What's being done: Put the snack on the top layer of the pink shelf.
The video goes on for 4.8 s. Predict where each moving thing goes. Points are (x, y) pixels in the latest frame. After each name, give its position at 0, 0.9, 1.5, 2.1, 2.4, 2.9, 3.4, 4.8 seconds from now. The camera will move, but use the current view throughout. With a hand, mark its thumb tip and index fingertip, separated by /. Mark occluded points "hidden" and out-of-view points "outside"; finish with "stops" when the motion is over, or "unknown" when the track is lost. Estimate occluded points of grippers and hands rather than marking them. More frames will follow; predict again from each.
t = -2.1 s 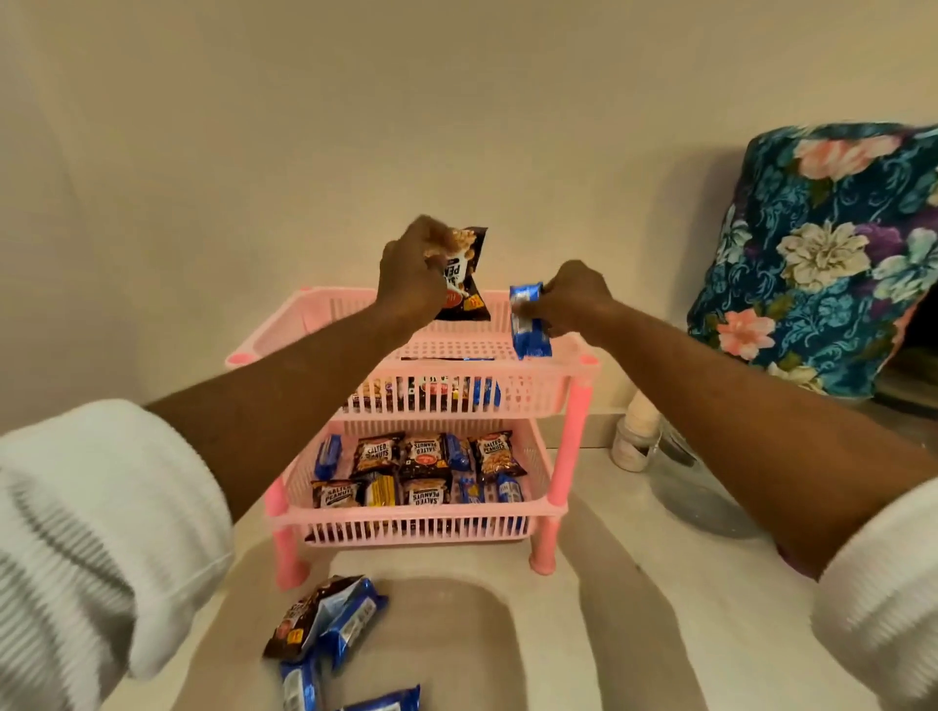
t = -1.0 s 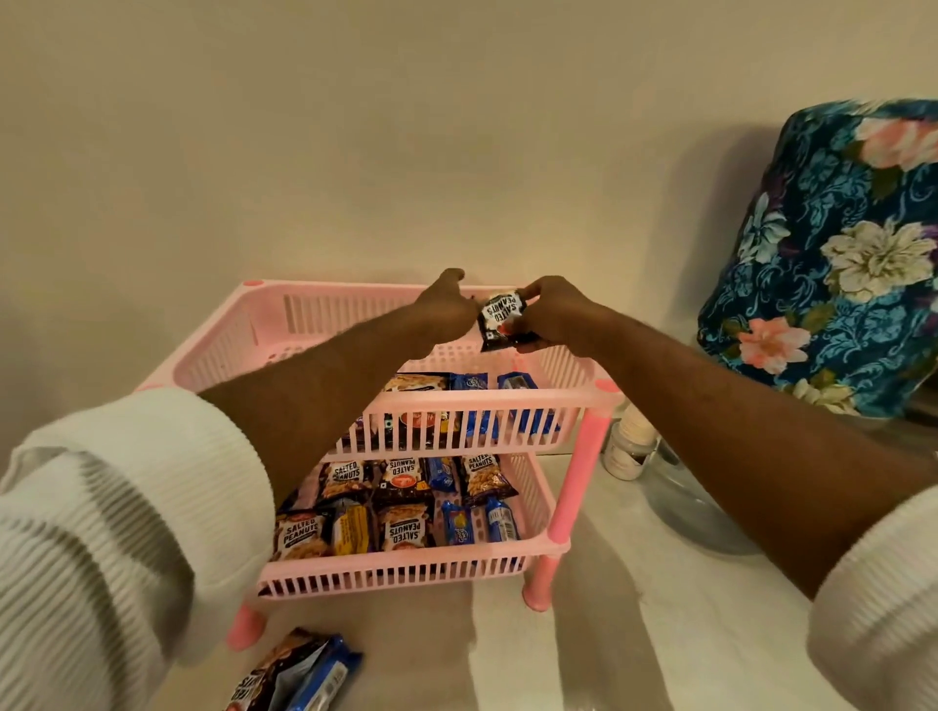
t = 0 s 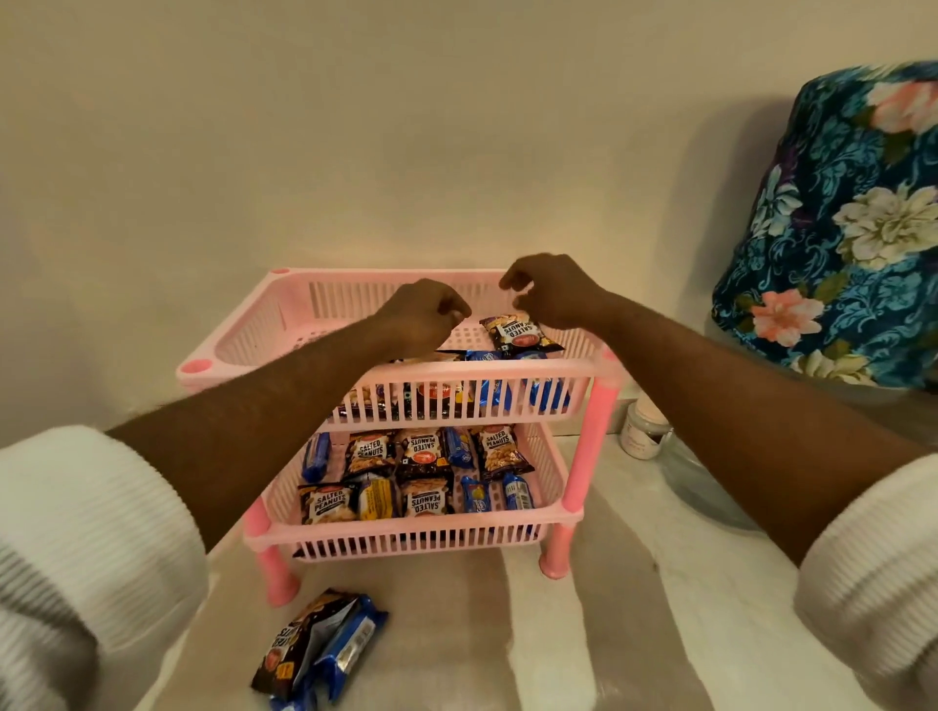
blue biscuit packet: hidden outside outside (491, 553) (445, 326) (419, 308) (433, 332) (427, 337)
blue biscuit packet: hidden outside outside (546, 528) (494, 296) (464, 307) (459, 330) (463, 331)
left hand: (458, 311)/(469, 309) outside outside (504, 500)/(479, 478) (462, 282)/(439, 264) (438, 303)/(428, 271) (439, 321)/(431, 317) (426, 296)/(440, 294)
right hand: (519, 301)/(507, 284) outside outside (517, 526)/(542, 468) (472, 286)/(515, 259) (455, 304)/(473, 304) (450, 334)/(464, 320) (482, 298)/(476, 296)

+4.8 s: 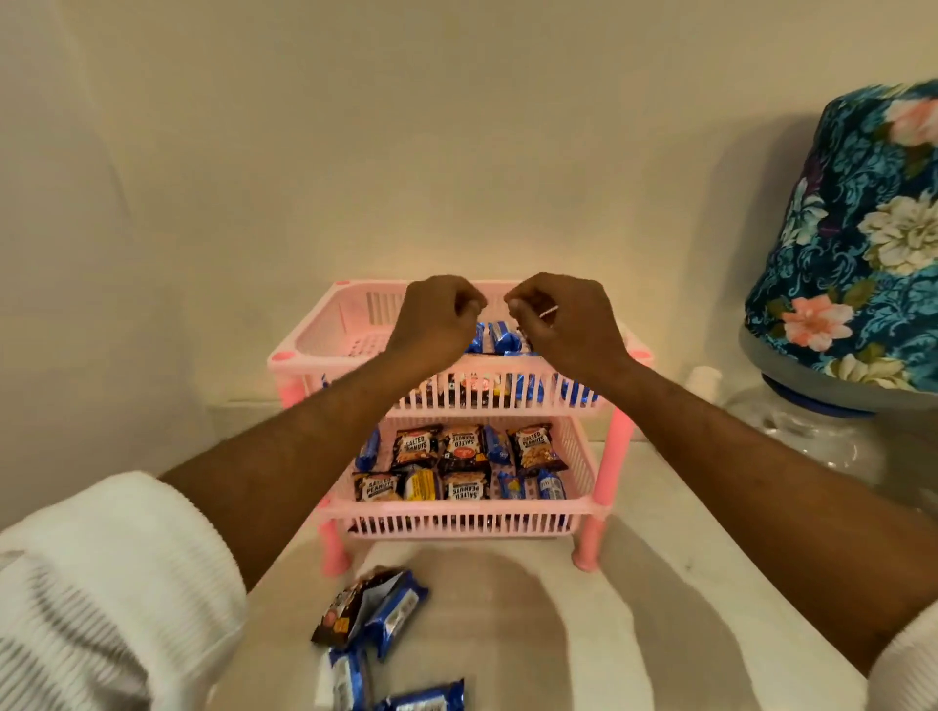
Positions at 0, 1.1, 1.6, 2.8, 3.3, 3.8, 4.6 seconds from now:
salted peanuts packet: hidden outside outside (386, 307) (388, 332) (390, 343) (352, 342)
blue biscuit packet: (424, 699) (417, 710) (415, 667) (435, 301) (423, 339) stops
left hand: (469, 300)/(482, 299) outside outside/(283, 702) (363, 307)/(397, 285) (375, 326)/(401, 298) (375, 351)/(410, 332) (356, 317)/(394, 306)
right hand: (517, 301)/(513, 300) outside/(424, 688) (419, 695)/(427, 642) (419, 299)/(447, 293) (405, 323)/(432, 326) (426, 330)/(435, 328) (449, 251)/(451, 279)

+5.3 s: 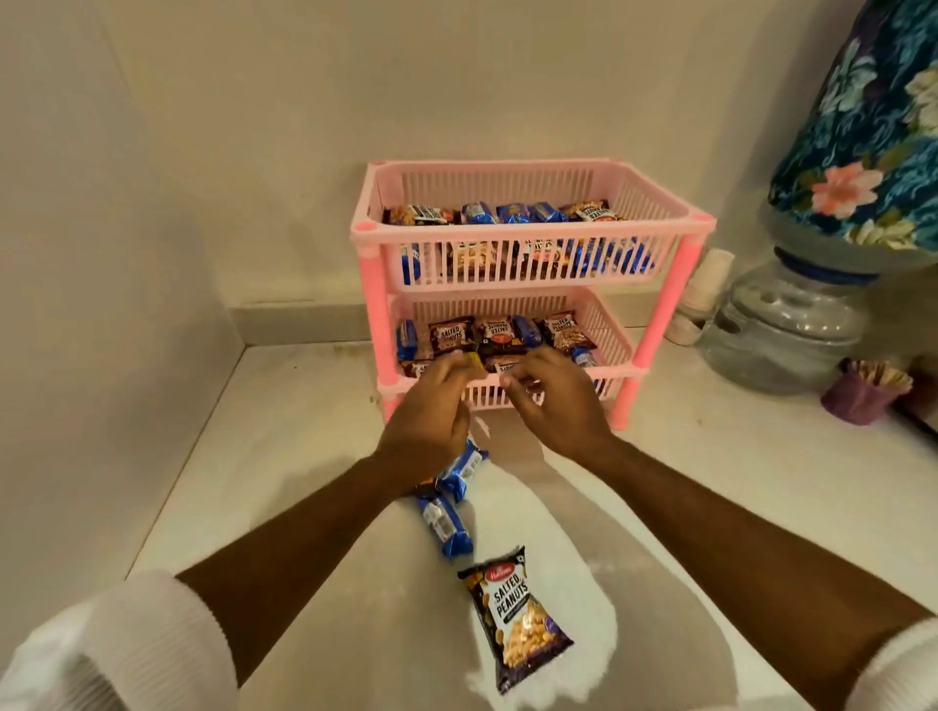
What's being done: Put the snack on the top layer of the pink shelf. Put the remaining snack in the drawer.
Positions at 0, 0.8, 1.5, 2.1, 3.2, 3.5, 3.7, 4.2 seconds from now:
left hand: (465, 404)/(482, 372) (734, 670)/(700, 599) (749, 676)/(733, 611) (779, 681)/(750, 615) outside outside outside outside
right hand: (509, 378)/(512, 384) (776, 665)/(762, 635) (884, 663)/(891, 663) (920, 708)/outside outside outside outside outside

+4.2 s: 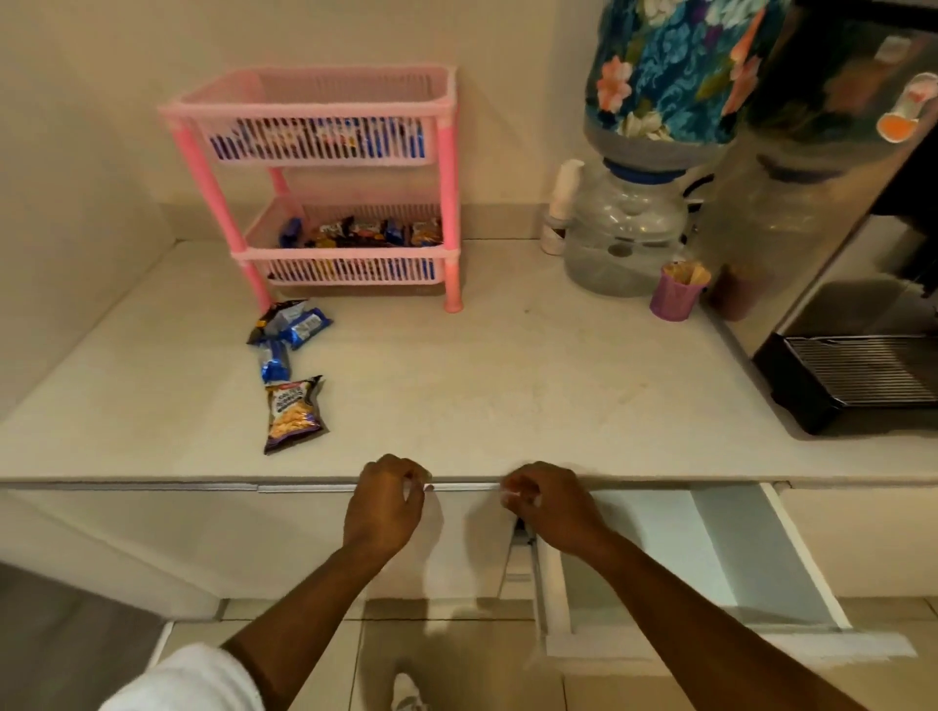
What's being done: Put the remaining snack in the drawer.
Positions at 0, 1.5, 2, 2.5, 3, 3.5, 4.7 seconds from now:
salted peanuts packet: (295, 412) (298, 399) (415, 408) (611, 506) (608, 576) (590, 595) (581, 598)
blue biscuit packet: (306, 327) (320, 351) (440, 365) (650, 489) (649, 575) (628, 581) (638, 585)
left hand: (418, 483)/(431, 478) (306, 399)/(286, 378) (422, 411)/(401, 386) (619, 513)/(606, 471) (604, 566)/(593, 539) (612, 592)/(576, 557) (565, 506)/(588, 501)
right hand: (501, 500)/(503, 489) (327, 360)/(323, 336) (429, 366)/(441, 354) (642, 491)/(628, 486) (627, 586)/(645, 576) (615, 596)/(633, 571) (595, 503)/(601, 507)

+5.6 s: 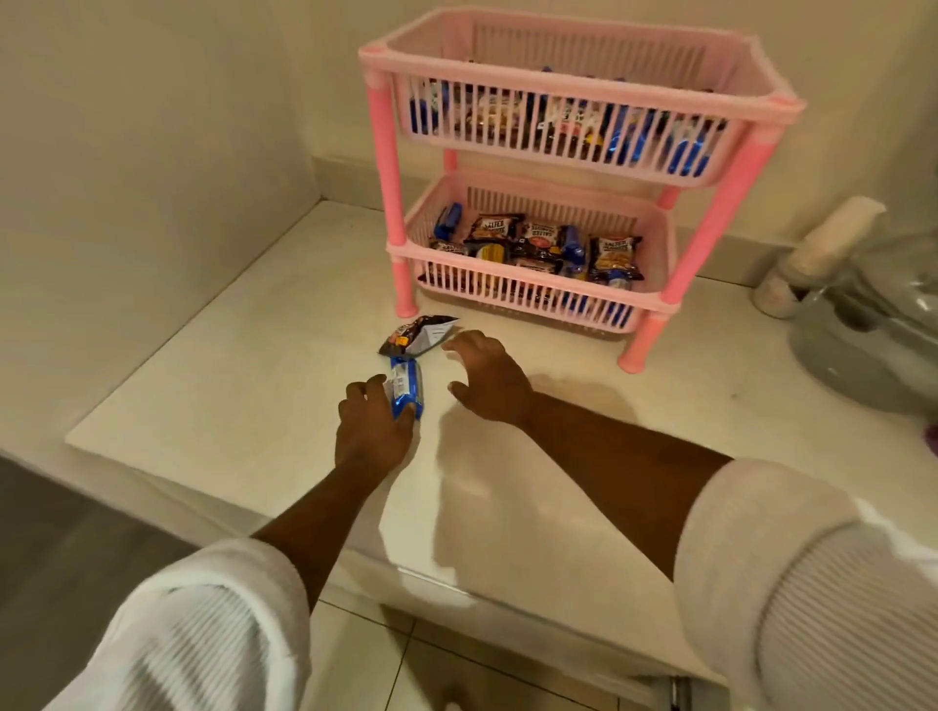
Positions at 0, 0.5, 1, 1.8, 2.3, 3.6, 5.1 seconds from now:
blue biscuit packet: (406, 387) (402, 378) (458, 419) outside outside outside outside
salted peanuts packet: (418, 336) (407, 344) (490, 391) outside outside outside outside
left hand: (410, 406)/(381, 382) (411, 392)/(390, 380) (475, 418)/(445, 390) outside outside outside outside
right hand: (451, 389)/(449, 348) (427, 358)/(415, 326) (492, 414)/(504, 388) outside outside outside outside

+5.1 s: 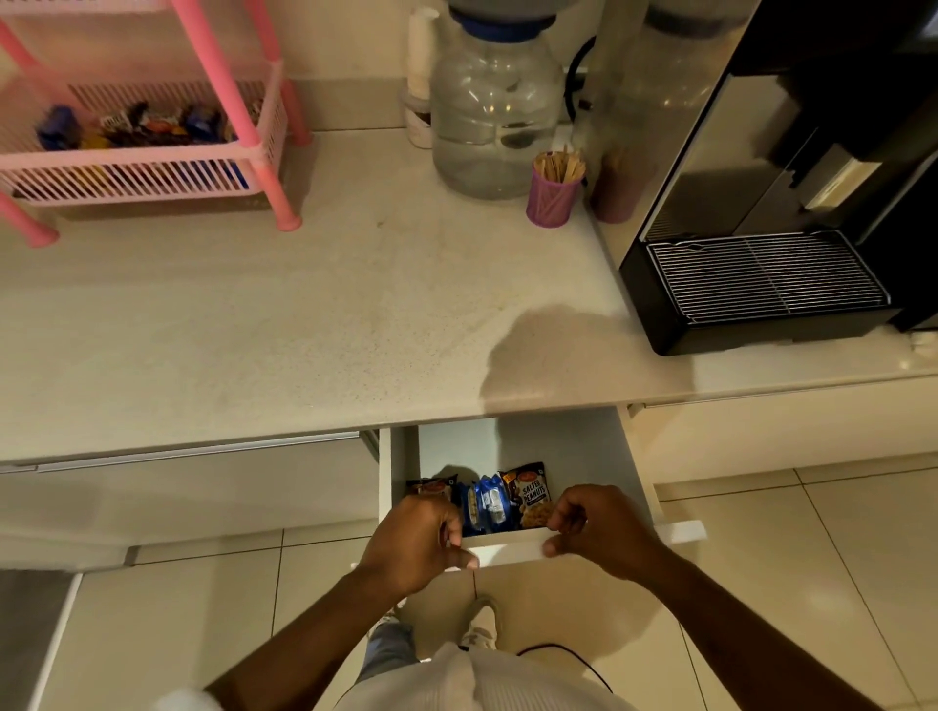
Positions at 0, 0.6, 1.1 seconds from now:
white drawer: (520, 506) (511, 446) (514, 437)
left hand: (479, 567)/(456, 550) (437, 474)/(446, 464) (411, 429)/(413, 390)
right hand: (540, 554)/(556, 533) (527, 465)/(527, 460) (520, 426)/(519, 393)

